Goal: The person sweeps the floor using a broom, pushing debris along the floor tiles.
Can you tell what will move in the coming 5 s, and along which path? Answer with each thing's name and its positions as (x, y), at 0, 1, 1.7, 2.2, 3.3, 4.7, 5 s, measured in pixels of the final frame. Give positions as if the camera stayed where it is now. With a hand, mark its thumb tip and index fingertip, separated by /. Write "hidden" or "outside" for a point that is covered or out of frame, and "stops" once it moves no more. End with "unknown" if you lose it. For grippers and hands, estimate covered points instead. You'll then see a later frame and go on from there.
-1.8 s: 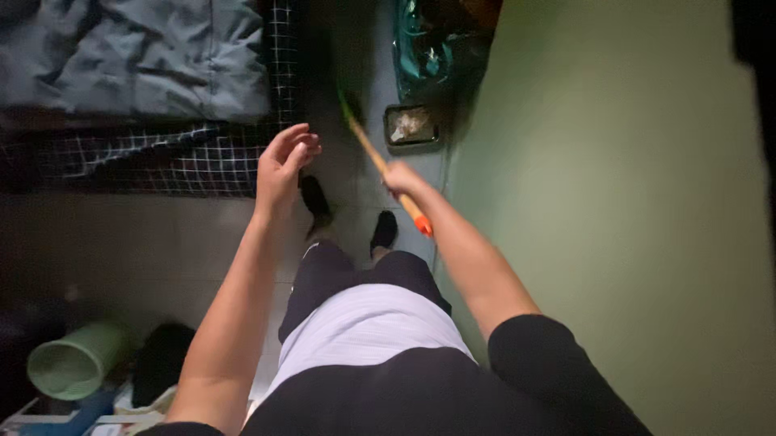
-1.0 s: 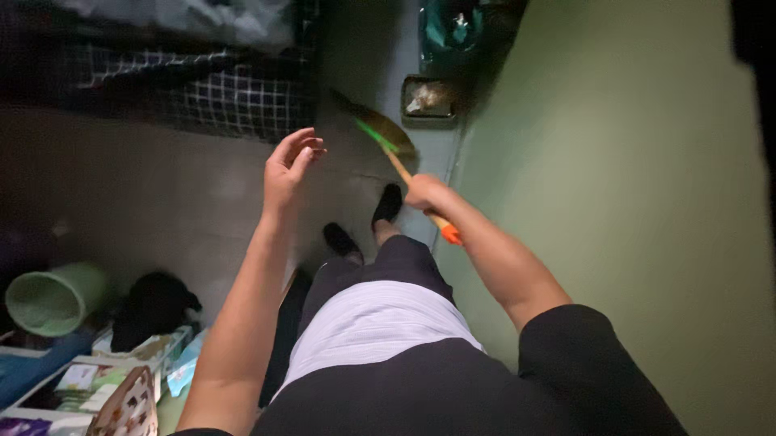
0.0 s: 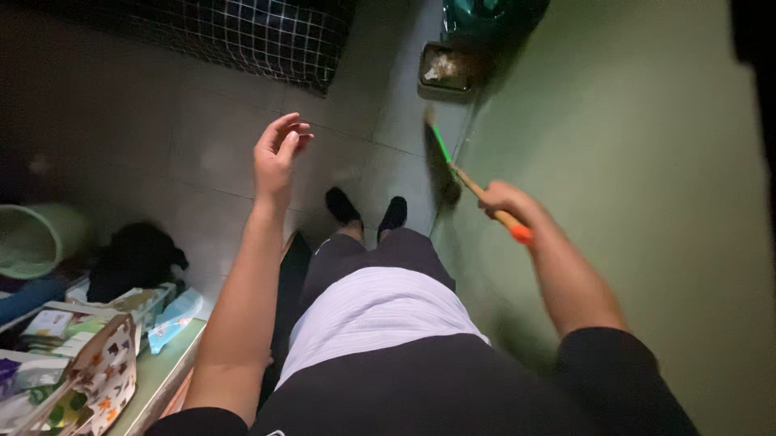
broom with wooden handle, green head and orange tip: (466, 180) (462, 174) (460, 209) (402, 203) (413, 206) (436, 192) (475, 212)
left hand: (293, 132)/(296, 115) (371, 188)/(371, 173) (347, 187)/(349, 171) (358, 183)/(360, 166) (391, 189)/(393, 174) (372, 195)/(382, 168) (376, 185)/(387, 159)
right hand: (473, 201)/(471, 201) (466, 198)/(468, 199) (494, 251)/(490, 241) (412, 230)/(413, 229) (418, 231)/(405, 220) (475, 255)/(467, 236) (513, 280)/(509, 258)

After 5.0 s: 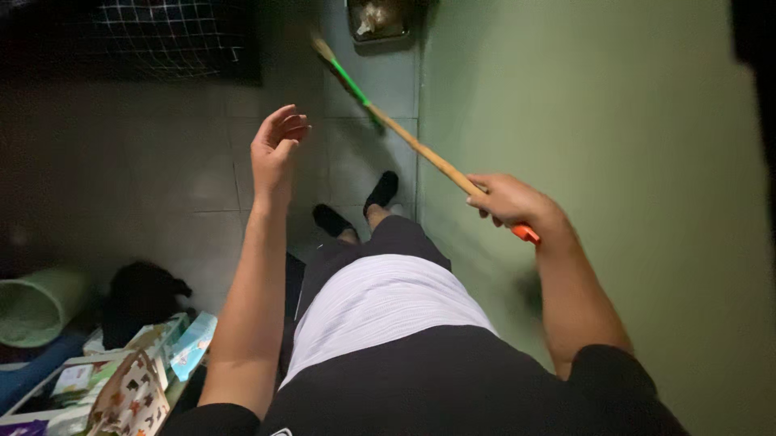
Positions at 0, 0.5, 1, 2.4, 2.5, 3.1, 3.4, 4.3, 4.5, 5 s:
broom with wooden handle, green head and orange tip: (410, 140) (346, 171) (389, 157) (373, 161) (340, 175) (320, 163) (270, 180) (234, 127) (200, 114) (79, 92)
left hand: (293, 142)/(294, 111) (259, 154)/(255, 121) (256, 159)/(252, 125) (245, 168)/(239, 144) (216, 168)/(219, 151) (163, 208)/(166, 188) (162, 197)/(161, 179) (130, 165)/(127, 148) (116, 148)/(109, 130) (167, 115)/(128, 70)
right hand: (467, 199)/(462, 180) (371, 200)/(373, 202) (466, 202)/(454, 186) (395, 190)/(401, 189) (351, 191)/(360, 189) (389, 192)/(377, 177) (309, 189)/(308, 188) (282, 134)/(284, 138) (266, 107)/(264, 109) (196, 68)/(189, 74)

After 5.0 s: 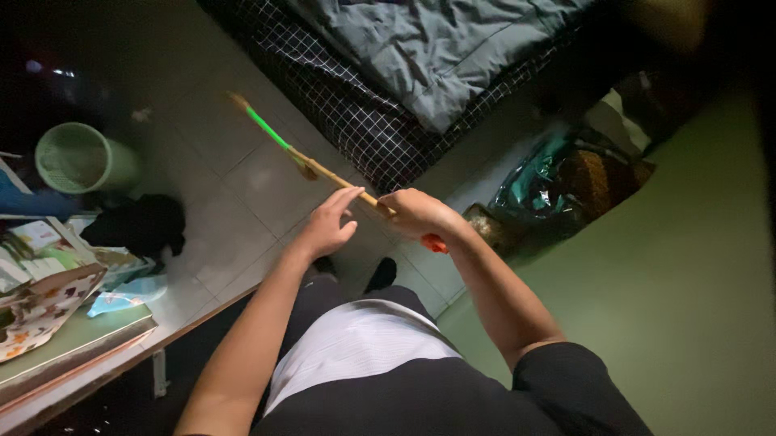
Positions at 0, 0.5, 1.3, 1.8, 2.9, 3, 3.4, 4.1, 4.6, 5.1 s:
broom with wooden handle, green head and orange tip: (327, 174) (314, 170) (269, 145) (259, 127) (327, 191) (320, 195) (376, 212) (405, 252) (464, 263) (493, 202)
left hand: (351, 223)/(360, 188) (243, 158)/(248, 136) (168, 150)/(171, 126) (179, 147)/(184, 121) (265, 170)/(269, 144) (272, 175)/(276, 150) (355, 208)/(370, 182) (405, 290)/(417, 280) (414, 235)/(427, 222) (406, 247)/(414, 234)
right hand: (393, 222)/(384, 215) (326, 209)/(321, 202) (288, 179)/(286, 173) (317, 182)/(310, 169) (352, 206)/(356, 205) (370, 214)/(367, 215) (423, 239)/(416, 243) (408, 264)/(407, 263) (472, 269)/(466, 269) (475, 240)/(472, 241)

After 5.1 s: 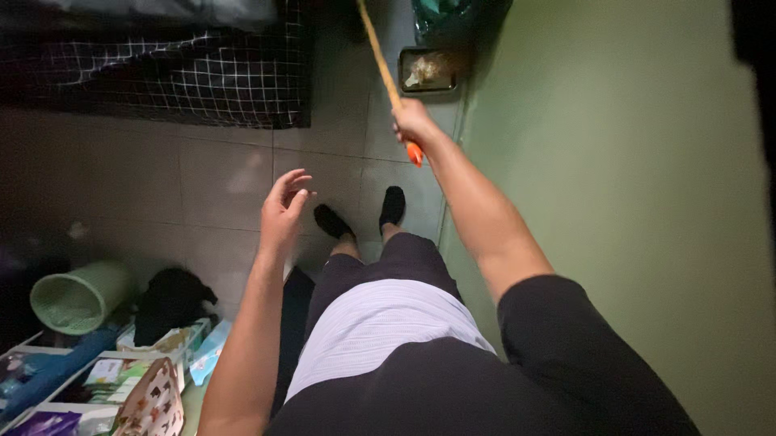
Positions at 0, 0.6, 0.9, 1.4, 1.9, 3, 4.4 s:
broom with wooden handle, green head and orange tip: (378, 55) (400, 161) (388, 88) (358, 207) (319, 231) (397, 173) (72, 179)
left hand: (304, 191)/(304, 171) (320, 179)/(321, 159) (304, 187)/(306, 168) (276, 198)/(277, 179) (335, 239)/(351, 210) (414, 200)/(432, 185) outside
right hand: (394, 109)/(393, 113) (459, 226)/(449, 217) (408, 161)/(410, 154) (389, 241)/(391, 241) (362, 261)/(344, 246) (401, 170)/(398, 169) (128, 194)/(98, 195)

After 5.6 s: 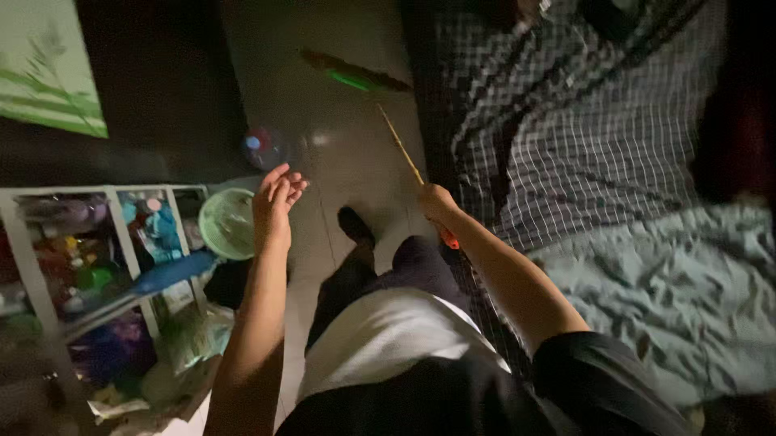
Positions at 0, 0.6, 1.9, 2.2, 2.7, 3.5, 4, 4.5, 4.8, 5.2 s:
broom with wooden handle, green head and orange tip: (398, 139) (324, 12) outside (378, 37) (387, 45) (346, 85) (390, 58) (376, 97) (394, 130) (370, 132)
left hand: (283, 179)/(286, 167) (253, 111)/(257, 107) (237, 69)/(250, 68) (246, 62)/(258, 61) (245, 56)/(256, 54) (231, 99)/(240, 95) (233, 96)/(243, 89) (210, 118)/(215, 108) (202, 102)/(205, 90) (193, 114)/(191, 103)
right hand: (414, 200)/(415, 200) (354, 81)/(356, 81) (403, 57)/(404, 52) (421, 113)/(421, 106) (442, 87)/(447, 94) (410, 133)/(405, 122) (447, 114)/(454, 104) (411, 147)/(410, 138) (457, 158)/(445, 143) (409, 157)/(396, 144)

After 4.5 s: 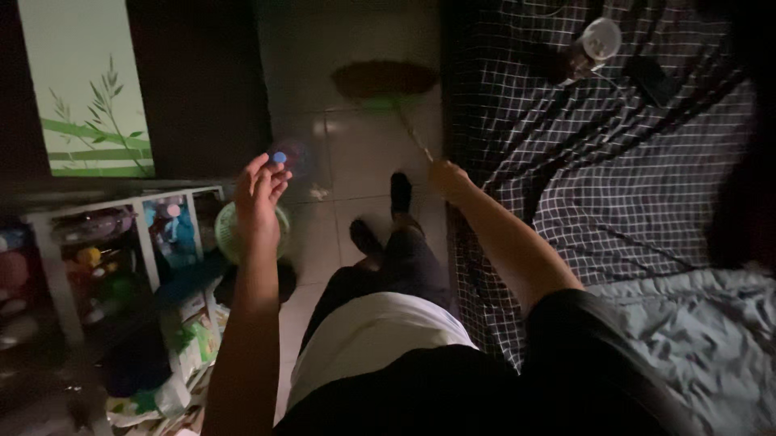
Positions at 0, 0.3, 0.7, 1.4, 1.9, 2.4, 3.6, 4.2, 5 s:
broom with wooden handle, green head and orange tip: (411, 131) (430, 176) (410, 184) (480, 178) (467, 235) (457, 194) (408, 262) (440, 260) (403, 309)
left hand: (262, 172)/(265, 157) (258, 161)/(259, 145) (250, 175)/(246, 159) (342, 222)/(338, 206) (363, 257)/(358, 240) (354, 287)/(349, 269) (314, 314)/(314, 296) (288, 333)/(290, 312) (266, 349)/(270, 327)
right hand: (440, 185)/(440, 175) (490, 213)/(479, 195) (446, 213)/(434, 196) (516, 227)/(506, 206) (521, 257)/(512, 245) (480, 242)/(472, 216) (436, 302)/(422, 279) (488, 314)/(489, 300) (474, 346)/(466, 333)

